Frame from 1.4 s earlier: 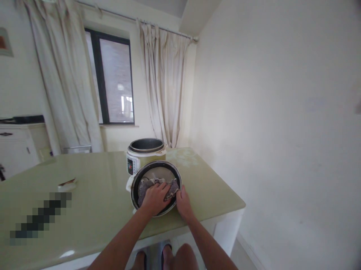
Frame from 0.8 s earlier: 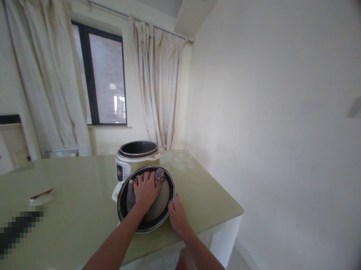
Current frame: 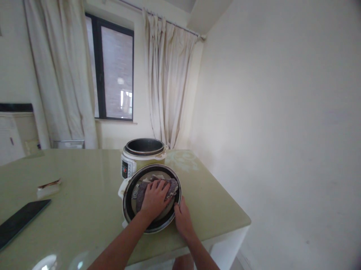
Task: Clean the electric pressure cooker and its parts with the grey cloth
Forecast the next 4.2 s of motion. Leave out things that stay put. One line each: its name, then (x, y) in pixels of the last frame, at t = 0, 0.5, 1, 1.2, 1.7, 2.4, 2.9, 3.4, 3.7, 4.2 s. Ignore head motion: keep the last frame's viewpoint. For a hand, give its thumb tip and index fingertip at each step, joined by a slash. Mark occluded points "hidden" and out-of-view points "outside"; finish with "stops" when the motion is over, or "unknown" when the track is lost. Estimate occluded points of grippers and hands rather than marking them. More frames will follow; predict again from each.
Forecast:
grey patterned cloth: (156, 191) (160, 193) (156, 186) (158, 197) (154, 186) (157, 182) (153, 203) (155, 187) (168, 194) (150, 197)
left hand: (168, 195)/(169, 184) (172, 210)/(176, 193) (168, 191)/(169, 179) (168, 210)/(172, 195) (167, 192)/(167, 180) (170, 180)/(166, 174) (168, 216)/(165, 206) (153, 191)/(159, 174) (175, 197)/(172, 191) (139, 203)/(157, 190)
right hand: (175, 203)/(172, 195) (177, 200)/(176, 191) (177, 200)/(177, 192) (177, 200)/(176, 193) (177, 200)/(177, 191) (177, 201)/(178, 192) (179, 197)/(176, 196) (177, 198)/(174, 194) (181, 195)/(175, 193) (175, 200)/(170, 199)

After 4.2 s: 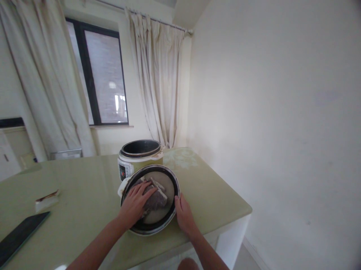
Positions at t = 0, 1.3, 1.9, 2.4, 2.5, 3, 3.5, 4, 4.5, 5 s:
round pressure cooker lid: (151, 200) (146, 202) (146, 200) (146, 201) (147, 201) (147, 202) (148, 201) (145, 203) stops
grey patterned cloth: (151, 197) (151, 185) (148, 200) (159, 194) (155, 202) (150, 184) (152, 207) (150, 185) (150, 208) (144, 198)
left hand: (140, 204)/(157, 189) (163, 180)/(160, 173) (151, 206)/(157, 194) (168, 198)/(169, 189) (165, 211)/(166, 201) (158, 185)/(158, 176) (165, 214)/(162, 208) (161, 183)/(159, 176) (162, 217)/(159, 208) (148, 200)/(150, 190)
right hand: (175, 196)/(171, 197) (172, 208)/(168, 195) (170, 208)/(168, 198) (172, 208)/(170, 196) (171, 205)/(169, 198) (172, 208)/(169, 198) (171, 208)/(169, 200) (171, 210)/(166, 200) (169, 205)/(166, 202) (169, 210)/(166, 202)

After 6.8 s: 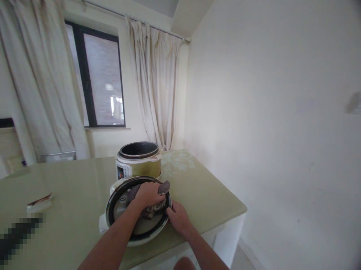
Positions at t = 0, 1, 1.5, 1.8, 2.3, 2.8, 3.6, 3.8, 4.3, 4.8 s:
round pressure cooker lid: (138, 210) (146, 206) (150, 204) (146, 204) (146, 203) (147, 203) (149, 202) stops
grey patterned cloth: (151, 199) (149, 206) (153, 214) (145, 203) (155, 202) (145, 195) (154, 204) (152, 206) stops
left hand: (164, 194)/(159, 191) (163, 202)/(156, 199) (166, 215)/(158, 211) (151, 200)/(148, 194) (170, 204)/(167, 199) (148, 198)/(152, 185) (160, 209)/(164, 186) (132, 194)/(126, 182) (125, 204)/(130, 203) (125, 203)/(130, 204)

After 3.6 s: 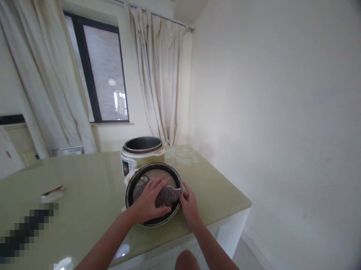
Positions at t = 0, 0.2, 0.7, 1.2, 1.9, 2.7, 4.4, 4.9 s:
grey patterned cloth: (159, 197) (157, 198) (157, 198) (155, 197) (156, 174) (175, 204) (166, 176) (168, 211)
left hand: (165, 202)/(168, 180) (137, 187)/(130, 175) (130, 196)/(136, 195) (131, 196)/(136, 196) (131, 195)/(136, 197) (130, 196)/(134, 197) stops
right hand: (178, 191)/(180, 180) (179, 191)/(180, 181) (186, 192)/(188, 182) (142, 216)/(144, 194) (145, 181)/(140, 177) (159, 206)/(162, 191) (153, 168)/(150, 168) (151, 221)/(150, 204)

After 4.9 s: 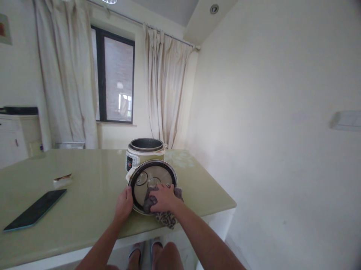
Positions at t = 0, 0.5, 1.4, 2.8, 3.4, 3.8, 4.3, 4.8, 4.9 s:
grey patterned cloth: (164, 205) (147, 187) (165, 182) (168, 209) (152, 199) (171, 199) (148, 200) (161, 185) (161, 185)
right hand: (149, 210)/(149, 196) (130, 193)/(131, 190) (156, 181)/(154, 174) (156, 207)/(160, 195) (139, 195)/(143, 185) (158, 192)/(161, 184) (133, 194)/(140, 185) (152, 180)/(159, 172) (152, 183)/(158, 171)

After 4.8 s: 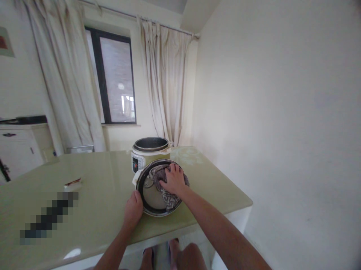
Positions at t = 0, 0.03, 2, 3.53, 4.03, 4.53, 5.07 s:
round pressure cooker lid: (160, 187) (160, 187) (164, 189) (189, 157) stops
grey patterned cloth: (170, 185) (169, 185) (171, 204) (150, 189) (153, 189) (164, 185) (162, 186)
left hand: (138, 191)/(143, 197) (138, 191)/(142, 196) (174, 203)/(179, 191) (147, 188)/(143, 178) (149, 187)/(142, 177) (157, 159)/(158, 158) (158, 148)/(150, 150)
right hand: (160, 180)/(166, 171) (159, 184)/(165, 171) (188, 179)/(184, 177) (193, 155)/(198, 159) (169, 175)/(172, 171) (164, 186)/(166, 174) (164, 188)/(168, 175)

